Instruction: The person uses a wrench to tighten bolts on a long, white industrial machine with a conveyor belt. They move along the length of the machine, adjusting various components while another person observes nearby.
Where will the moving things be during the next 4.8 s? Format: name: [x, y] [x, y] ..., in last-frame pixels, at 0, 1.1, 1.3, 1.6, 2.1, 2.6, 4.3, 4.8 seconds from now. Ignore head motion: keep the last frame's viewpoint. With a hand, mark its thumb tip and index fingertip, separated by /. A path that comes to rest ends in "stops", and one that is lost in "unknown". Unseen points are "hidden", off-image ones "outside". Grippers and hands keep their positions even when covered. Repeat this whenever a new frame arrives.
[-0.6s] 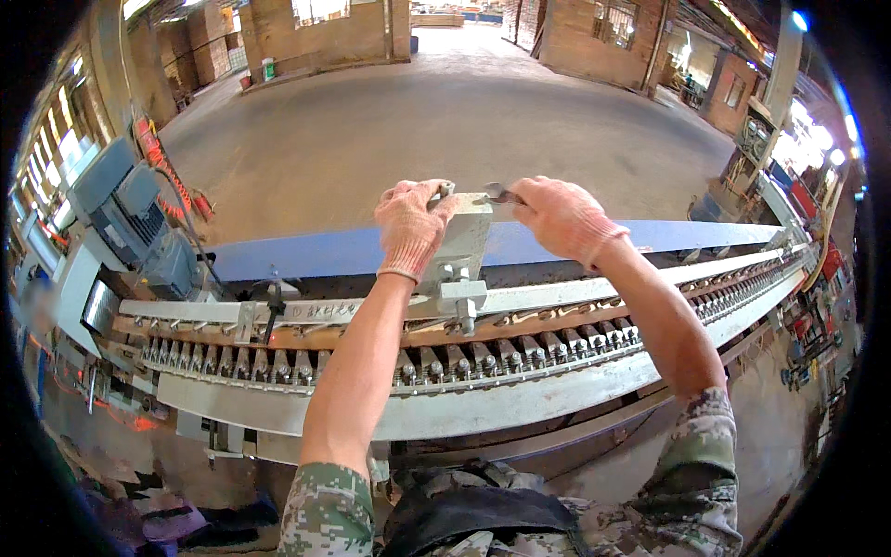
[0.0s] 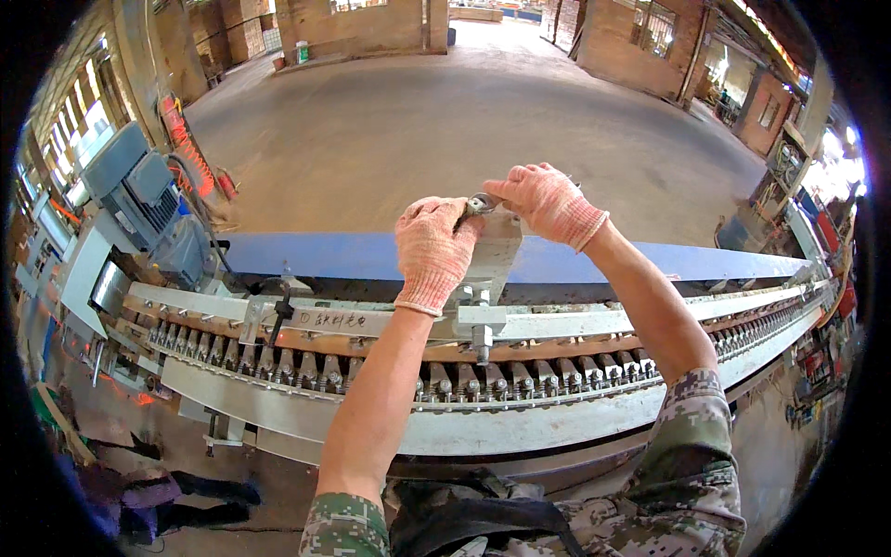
metal ratchet wrench: [493, 202] [509, 238] [477, 232] [454, 212] [520, 187] [507, 239] [464, 236] [540, 171]
left hand: [477, 222]/[468, 202] [507, 228]/[495, 193] [505, 228]/[492, 198] [497, 229]/[471, 213] [503, 223]/[471, 216] [497, 226]/[473, 215] [488, 228]/[470, 216] [498, 220]/[475, 223]
right hand: [511, 203]/[495, 192] [532, 284]/[507, 271] [483, 304]/[447, 287] [354, 242]/[349, 231] [511, 162]/[529, 168] [544, 308]/[513, 257] [477, 288]/[443, 262] [501, 138]/[505, 139]

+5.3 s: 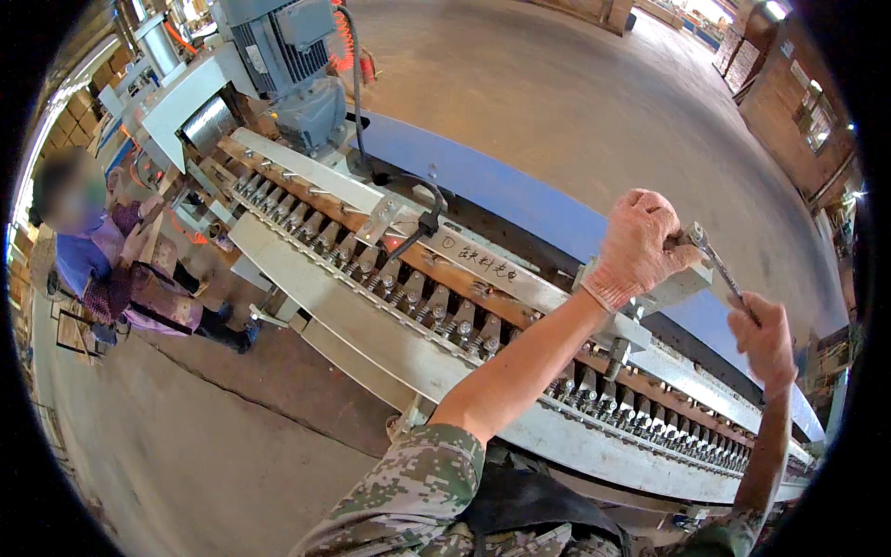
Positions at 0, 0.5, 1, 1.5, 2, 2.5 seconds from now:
metal ratchet wrench: [723, 270] [696, 258] [688, 207] [715, 223] [721, 261] [712, 272]
left hand: [690, 255]/[669, 238] [686, 249]/[673, 234] [679, 246]/[661, 233] [688, 249]/[667, 242] [690, 254]/[669, 237] [677, 287]/[675, 246]
right hand: [736, 310]/[733, 303] [683, 308]/[669, 258] [620, 116]/[616, 108] [723, 213]/[732, 225] [749, 281]/[739, 316] [729, 317]/[711, 309]

